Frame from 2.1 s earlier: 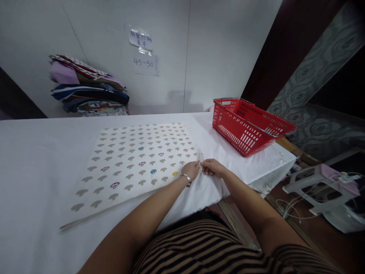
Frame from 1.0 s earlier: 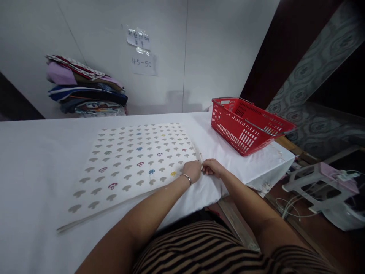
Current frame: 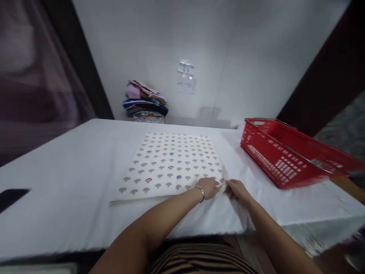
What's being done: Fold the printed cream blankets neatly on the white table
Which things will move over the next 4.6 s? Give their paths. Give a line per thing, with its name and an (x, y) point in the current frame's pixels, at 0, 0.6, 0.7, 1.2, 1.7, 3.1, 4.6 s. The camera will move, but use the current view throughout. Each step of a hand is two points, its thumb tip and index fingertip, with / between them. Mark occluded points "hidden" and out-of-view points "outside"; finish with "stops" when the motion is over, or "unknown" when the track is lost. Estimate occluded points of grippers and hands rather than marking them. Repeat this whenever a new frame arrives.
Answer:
left hand: (221, 188)/(218, 190) (151, 180)/(149, 172) (139, 182)/(133, 174) unknown
right hand: (224, 181)/(227, 188) (224, 185)/(229, 192) (224, 185)/(229, 192) (225, 185)/(227, 193) (224, 187)/(228, 194) (224, 186)/(229, 195) (222, 172)/(227, 179)

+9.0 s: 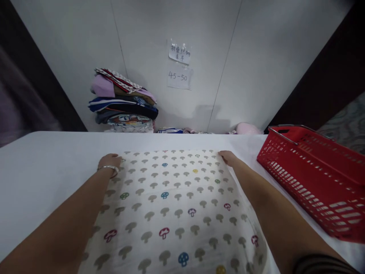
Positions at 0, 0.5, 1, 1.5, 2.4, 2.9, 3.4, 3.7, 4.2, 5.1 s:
cream mushroom-print blanket: (176, 207) (176, 208) (175, 210) (175, 210) (175, 210) (180, 216) stops
left hand: (121, 157)/(117, 158) (126, 157)/(121, 153) (137, 165)/(134, 158) (121, 238)/(121, 212) outside outside outside outside outside outside
right hand: (218, 154)/(217, 153) (215, 152)/(214, 147) (200, 161)/(201, 154) (220, 204)/(218, 188) (247, 252)/(235, 226) outside outside outside outside outside

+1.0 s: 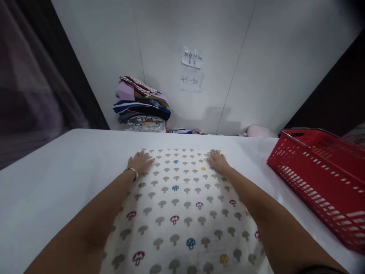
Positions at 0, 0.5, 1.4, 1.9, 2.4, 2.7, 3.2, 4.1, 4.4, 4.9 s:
cream mushroom-print blanket: (185, 201) (185, 201) (185, 201) (189, 207) (188, 205) (188, 205) (187, 204) (187, 206) (187, 205) (192, 207)
left hand: (152, 160)/(150, 154) (140, 219)/(140, 199) outside/(157, 251) outside outside outside outside outside outside outside
right hand: (208, 160)/(209, 154) (226, 201)/(225, 187) (250, 246)/(240, 222) outside outside outside outside outside outside outside

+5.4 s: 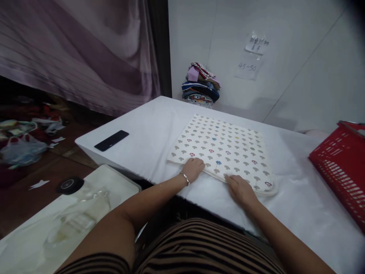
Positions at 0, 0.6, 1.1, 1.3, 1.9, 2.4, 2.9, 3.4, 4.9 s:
left hand: (200, 168)/(204, 167) (169, 158)/(176, 158) (168, 159)/(177, 157) (169, 159)/(174, 157) (166, 158)/(171, 156) (182, 163)/(184, 155) (208, 174)/(209, 173) (210, 172)/(211, 173) (212, 176)/(213, 178)
right hand: (231, 185)/(224, 177) (228, 184)/(223, 179) (266, 193)/(259, 183) (265, 191)/(258, 183) (265, 193)/(257, 185) (246, 195)/(243, 181) (229, 182)/(226, 180) (224, 179)/(221, 179) (223, 178)/(220, 178)

